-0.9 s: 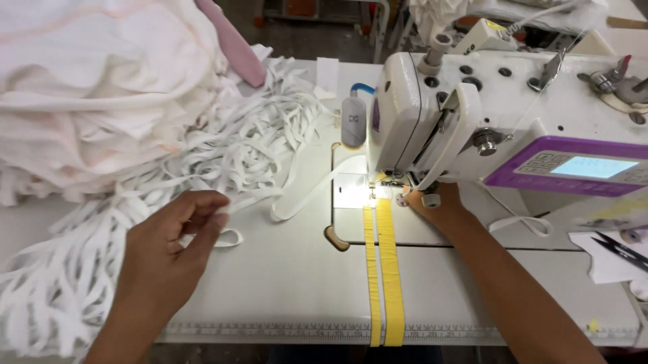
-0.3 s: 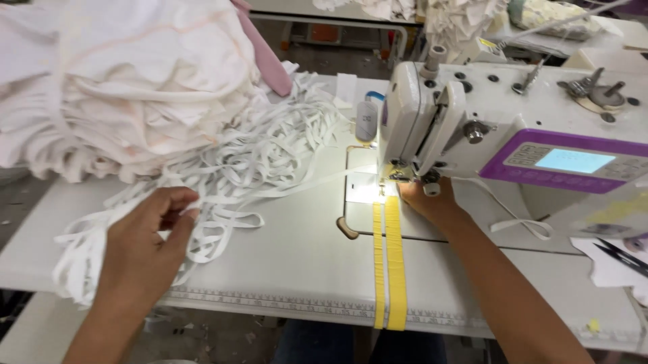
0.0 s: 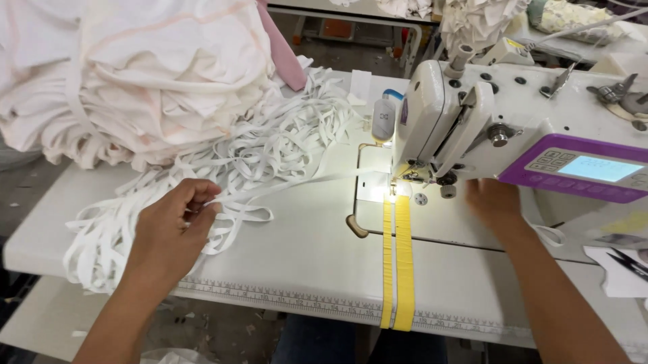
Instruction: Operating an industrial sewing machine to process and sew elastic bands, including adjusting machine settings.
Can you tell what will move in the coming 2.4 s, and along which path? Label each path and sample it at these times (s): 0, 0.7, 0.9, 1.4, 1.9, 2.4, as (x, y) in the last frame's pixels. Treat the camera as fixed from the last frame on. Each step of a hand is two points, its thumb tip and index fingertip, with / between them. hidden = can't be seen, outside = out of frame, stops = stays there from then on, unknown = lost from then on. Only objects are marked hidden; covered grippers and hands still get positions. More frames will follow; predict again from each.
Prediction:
left hand: (215, 207)/(219, 196) (249, 190)/(251, 181) (224, 176)/(226, 169) (195, 186)/(198, 180) (213, 210)/(220, 196) (223, 213)/(226, 200)
right hand: (473, 184)/(480, 200) (489, 201)/(484, 203) (474, 191)/(472, 191) (465, 196)/(460, 204) (490, 231)/(493, 235) (547, 280)/(538, 274)

